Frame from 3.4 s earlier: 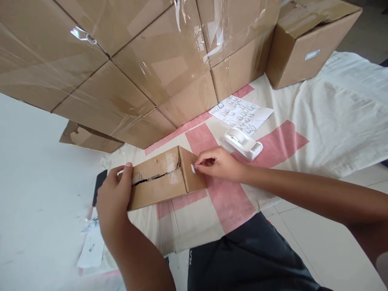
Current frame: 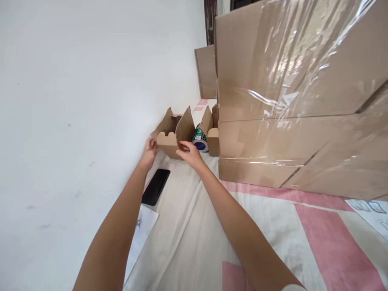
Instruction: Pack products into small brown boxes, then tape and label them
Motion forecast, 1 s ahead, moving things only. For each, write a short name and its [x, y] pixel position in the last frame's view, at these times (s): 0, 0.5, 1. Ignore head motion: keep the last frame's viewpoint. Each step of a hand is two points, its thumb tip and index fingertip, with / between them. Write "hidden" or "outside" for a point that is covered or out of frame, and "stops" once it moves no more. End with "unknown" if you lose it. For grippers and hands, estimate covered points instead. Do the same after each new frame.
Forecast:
small brown box with scuffed flap: [173, 135] [148, 220] outside
yellow snack box: [181, 152] [214, 174] [286, 223]
right hand: [177, 151]/[179, 145] outside/[163, 286] unknown

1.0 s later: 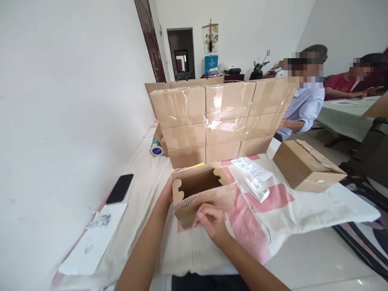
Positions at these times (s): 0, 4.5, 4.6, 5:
small brown box with scuffed flap: [203, 195] [205, 194] [205, 194] [197, 201]
left hand: [181, 172]/[183, 171] [91, 286]/outside [112, 245]/[112, 250] [182, 190]/[172, 175]

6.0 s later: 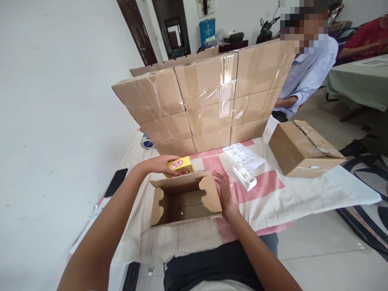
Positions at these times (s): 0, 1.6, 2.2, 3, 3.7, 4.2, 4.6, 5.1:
small brown box with scuffed flap: [186, 200] hidden [175, 209] [178, 204] [174, 208] [184, 204] [188, 216] [191, 221]
yellow snack box: [179, 167] [171, 194] [178, 197] [177, 204] [181, 205] stops
left hand: [174, 171]/[180, 161] [154, 212]/[150, 194] [159, 207]/[156, 194] [159, 204]/[163, 191] [122, 218]/[149, 197] [129, 177]/[127, 178] [125, 177]/[118, 179] [126, 178]/[117, 179]

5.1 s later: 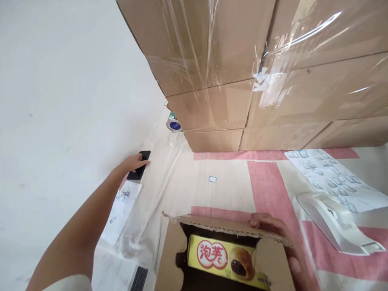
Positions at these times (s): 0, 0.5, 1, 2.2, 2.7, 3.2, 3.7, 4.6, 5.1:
small brown box with scuffed flap: [224, 257] [227, 259] [223, 283] outside [239, 288] [237, 281] [239, 287] stops
left hand: [149, 162]/[141, 162] [150, 163]/[142, 162] [140, 190]/[145, 181] [197, 288]/[203, 273] outside outside/[257, 277] outside/[259, 284] stops
right hand: [295, 257]/[262, 223] [309, 256]/[271, 229] [298, 288]/[264, 230] outside/[305, 265] [387, 265]/[374, 243] [351, 226]/[354, 235] [343, 231]/[352, 235] [350, 225]/[363, 251] [351, 234]/[381, 265]

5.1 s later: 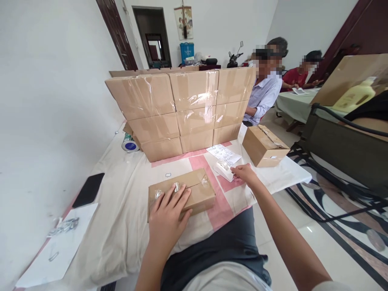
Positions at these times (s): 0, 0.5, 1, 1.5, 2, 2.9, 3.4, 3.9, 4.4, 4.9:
strip of clear tape: hidden hidden hidden [235, 174] [229, 180] [189, 228] [178, 201] [166, 194] [167, 207] [177, 193]
left hand: [187, 205]/[189, 190] [186, 204]/[190, 189] [187, 204]/[190, 188] [187, 204]/[190, 188] [185, 204]/[189, 194] [183, 231]/[188, 234] [147, 216]/[147, 224] [151, 201]/[152, 197] [165, 200]/[157, 201] [179, 193]/[175, 188]

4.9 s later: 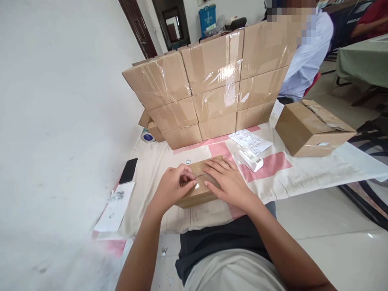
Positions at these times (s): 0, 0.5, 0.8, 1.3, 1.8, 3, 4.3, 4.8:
small brown box with scuffed flap: [200, 182] [197, 183] [197, 183] [199, 182] [196, 169] [196, 169] [195, 172] [192, 179]
strip of clear tape: [195, 181] [194, 176] [191, 174] stops
left hand: [195, 182]/[191, 177] [194, 176]/[191, 163] [192, 172]/[192, 166] [192, 170]/[190, 163] [183, 139]/[179, 134] [187, 152]/[186, 152] [183, 150]/[182, 151] [183, 150]/[183, 151]
right hand: [206, 181]/[202, 171] [205, 182]/[202, 172] [205, 181]/[202, 173] [236, 158]/[232, 160] [249, 137]/[242, 139] [250, 132]/[247, 129] [232, 166]/[222, 145] [226, 172]/[218, 150]

